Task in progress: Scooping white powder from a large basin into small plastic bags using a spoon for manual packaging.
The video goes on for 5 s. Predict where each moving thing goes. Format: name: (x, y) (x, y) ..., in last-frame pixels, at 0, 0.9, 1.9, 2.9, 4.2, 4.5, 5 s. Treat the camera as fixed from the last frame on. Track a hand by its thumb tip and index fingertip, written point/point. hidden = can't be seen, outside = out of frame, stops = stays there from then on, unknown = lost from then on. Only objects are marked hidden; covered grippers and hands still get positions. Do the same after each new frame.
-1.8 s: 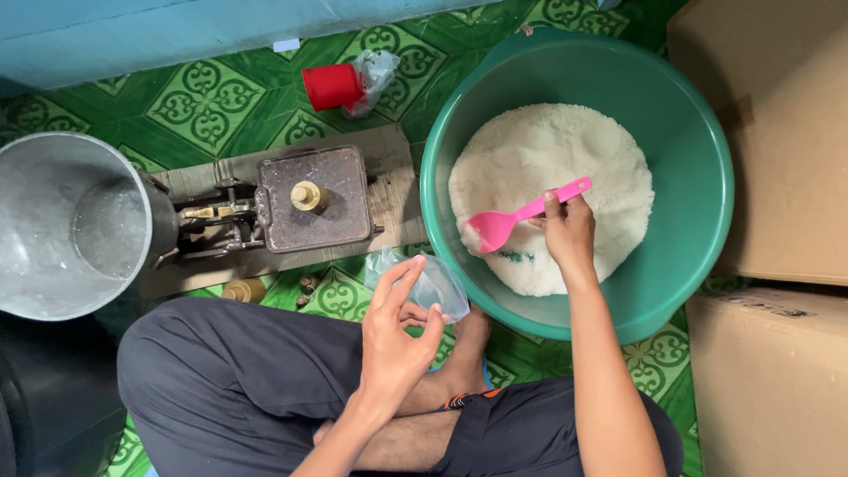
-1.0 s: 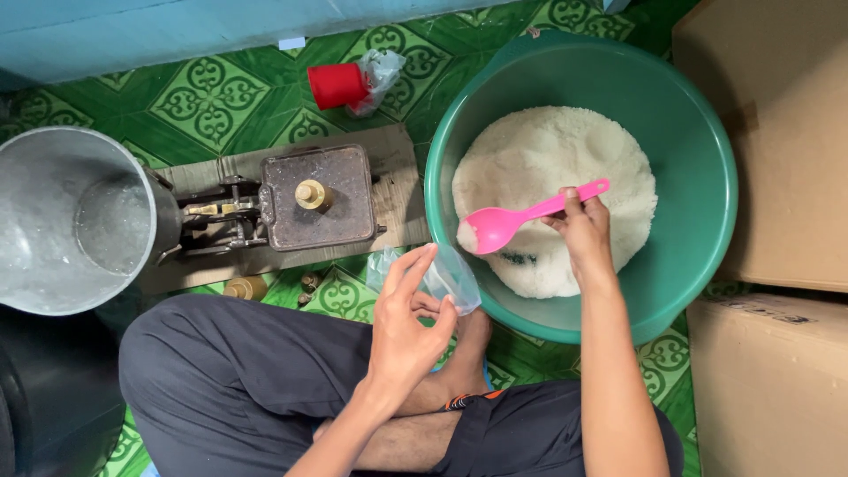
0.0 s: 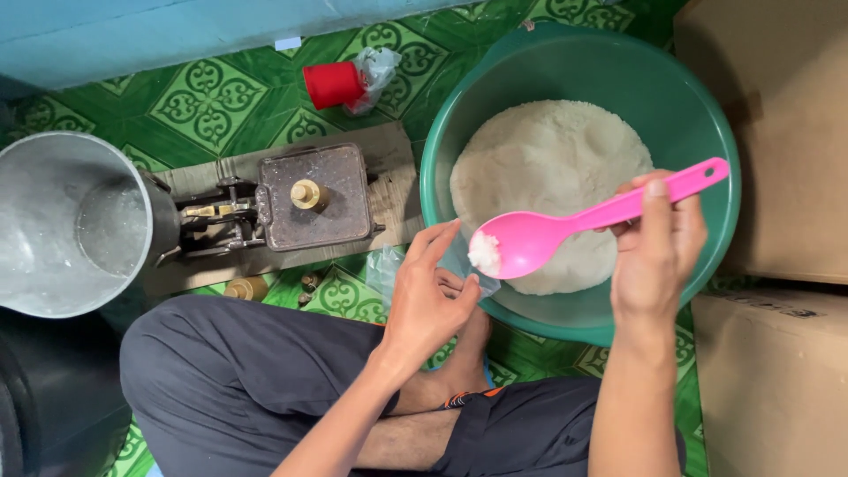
pink plastic spoon: (583, 220) (602, 229) (530, 209) (610, 212) (576, 191) (552, 208) (529, 202)
small clear plastic bag: (464, 265) (456, 259) (447, 281) (465, 260) (444, 267) stops
left hand: (472, 284)/(459, 229) (461, 280)/(448, 223) (448, 307)/(436, 253) (470, 278)/(453, 220) (444, 287)/(426, 229) stops
right hand: (655, 188)/(640, 183) (678, 213)/(658, 204) (555, 189)/(550, 195) (706, 179)/(683, 170) (601, 175)/(598, 180) (573, 190)/(571, 196) (558, 185)/(556, 188)

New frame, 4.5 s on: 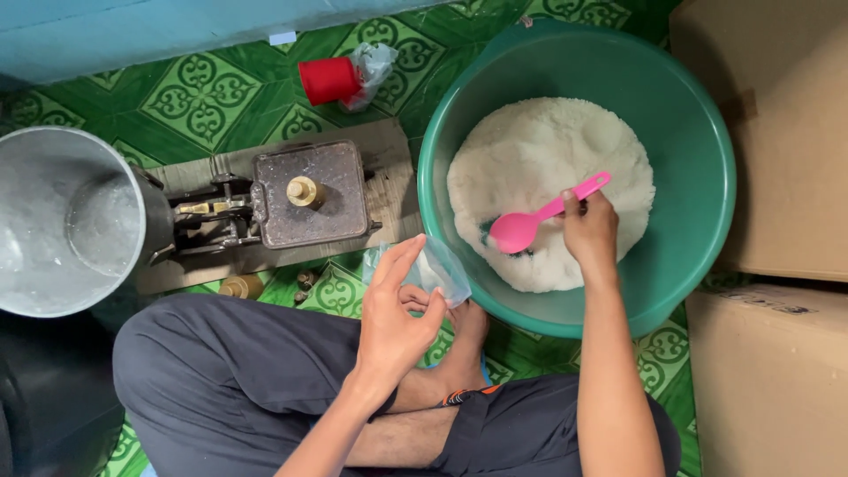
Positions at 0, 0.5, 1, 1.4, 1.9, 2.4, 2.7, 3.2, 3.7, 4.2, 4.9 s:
pink plastic spoon: (547, 212) (524, 206) (551, 197) (591, 213) (528, 269) (628, 205) (574, 202) (534, 219) (575, 201) (601, 218) (599, 202)
small clear plastic bag: (439, 273) (438, 274) (448, 264) (456, 261) (455, 264) (455, 264) (447, 270) (442, 273) (458, 265) (469, 258) (446, 266)
left hand: (438, 294)/(422, 237) (439, 295)/(422, 238) (449, 286)/(432, 227) (460, 282)/(447, 228) (464, 285)/(450, 230) (457, 286)/(443, 229) (452, 290)/(433, 233) (448, 296)/(430, 237) (466, 287)/(448, 228) (476, 282)/(462, 226) (446, 290)/(431, 232)
right hand: (568, 195)/(565, 201) (553, 189)/(551, 192) (611, 169)/(596, 170) (668, 183)/(648, 178) (547, 258)/(540, 254) (686, 183)/(673, 176) (596, 188)/(592, 190) (561, 195)/(552, 198) (638, 168)/(619, 166) (666, 192)/(649, 180) (621, 181)/(617, 172)

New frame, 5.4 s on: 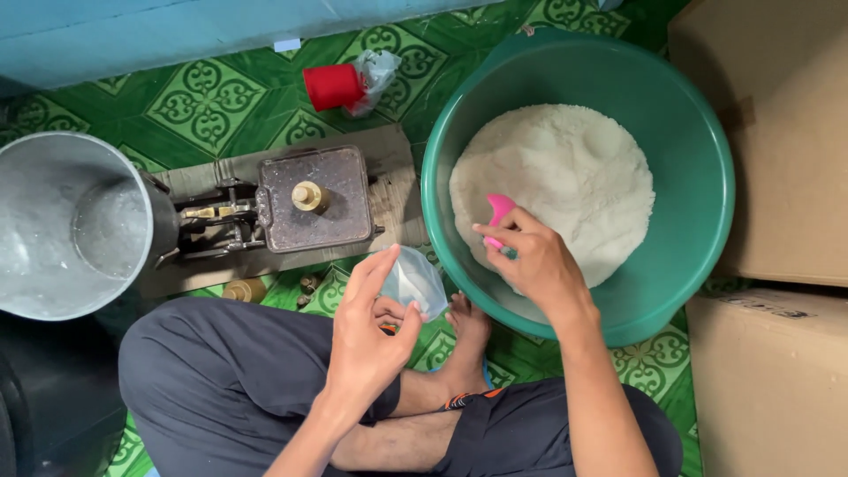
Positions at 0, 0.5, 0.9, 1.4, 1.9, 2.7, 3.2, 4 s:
pink plastic spoon: (498, 220) (473, 237) (467, 237) (483, 244) (528, 211) (601, 199) (550, 251) (572, 201)
small clear plastic bag: (415, 284) (410, 285) (387, 311) (354, 362) (393, 324) (467, 273) (464, 268) (446, 289)
left hand: (413, 313)/(398, 252) (403, 319)/(393, 251) (377, 346)/(377, 270) (341, 390)/(348, 315) (381, 352)/(384, 286) (472, 298)/(457, 238) (480, 290)/(461, 228) (441, 315)/(436, 257)
right hand: (490, 248)/(477, 230) (476, 275)/(464, 256) (476, 265)/(459, 242) (492, 267)/(474, 245) (538, 212)/(534, 201) (669, 184)/(647, 170) (559, 245)/(544, 229) (585, 198)/(581, 193)

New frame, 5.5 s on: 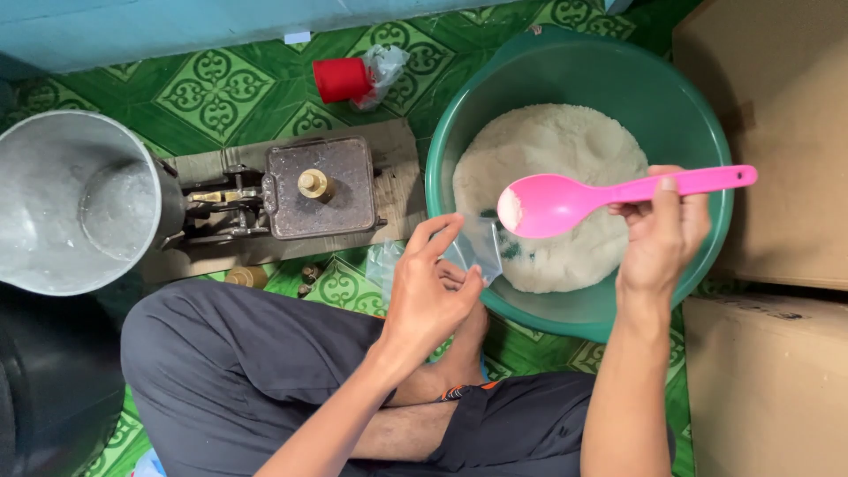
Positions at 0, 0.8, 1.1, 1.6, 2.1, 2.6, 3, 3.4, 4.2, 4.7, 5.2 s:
pink plastic spoon: (610, 195) (560, 230) (622, 190) (503, 200) (481, 211) (479, 223) stops
small clear plastic bag: (472, 249) (471, 246) (462, 244) (410, 277) (362, 313) (218, 475) outside outside outside outside outside
left hand: (476, 274)/(464, 229) (488, 262)/(463, 209) (466, 266)/(444, 213) (407, 307)/(391, 254) (356, 349)/(334, 287) outside/(209, 427) outside outside outside outside outside
right hand: (663, 183)/(652, 171) (574, 216)/(560, 215) (650, 174)/(638, 166) (499, 219)/(482, 203) (475, 236)/(469, 215) (435, 323)/(420, 306) (302, 373)/(281, 363) (283, 364)/(255, 379) (263, 360)/(235, 355) outside outside

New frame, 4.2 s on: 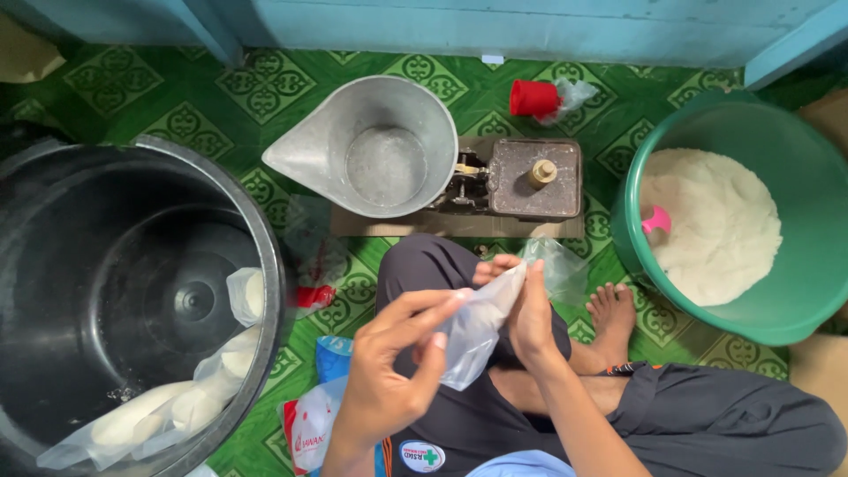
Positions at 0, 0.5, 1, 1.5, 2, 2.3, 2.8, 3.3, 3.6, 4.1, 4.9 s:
small clear plastic bag: (480, 322) (466, 212) (416, 133) (431, 128) (438, 168) (438, 168) (433, 166) (448, 162) (451, 160) (428, 155) (433, 155)
left hand: (440, 345)/(466, 302) (429, 225)/(478, 160) (345, 131)/(378, 114) (397, 143)/(399, 103) (434, 185)/(439, 144) (429, 183)/(438, 143) (435, 179)/(441, 139) (428, 175)/(429, 136) (424, 172)/(424, 133) (414, 177)/(409, 132) (414, 172)/(421, 164)
right hand: (544, 262)/(497, 260) (463, 227)/(458, 134) (447, 95)/(421, 89) (459, 108)/(434, 95) (481, 148)/(464, 136) (478, 161)/(475, 147) (468, 144)/(457, 144) (463, 167)/(492, 118) (472, 176)/(485, 133) (484, 164)/(497, 126) (442, 159)/(437, 119)

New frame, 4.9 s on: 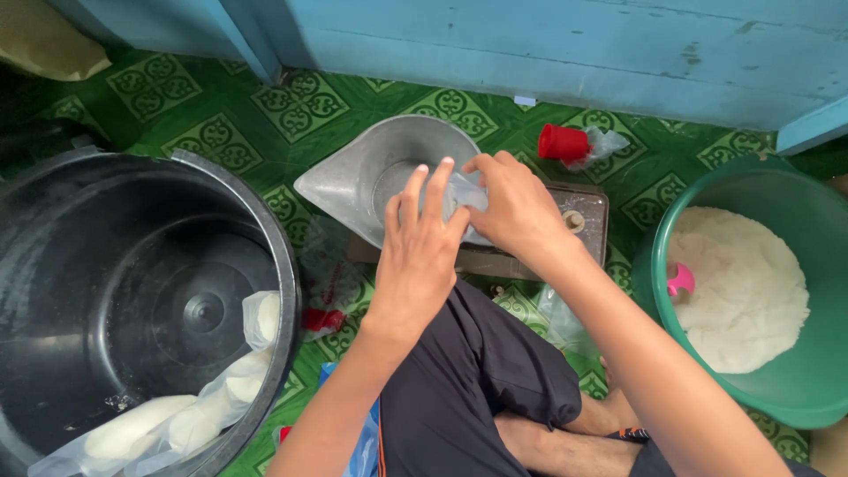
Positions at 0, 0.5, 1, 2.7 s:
small clear plastic bag: (462, 205) (472, 218) (464, 218) (394, 198)
left hand: (446, 228)/(455, 222) (468, 269)/(468, 246) (478, 257)/(472, 257) unknown
right hand: (473, 213)/(470, 173) (498, 207)/(493, 183) (492, 194)/(487, 187) (692, 300)/(669, 266)

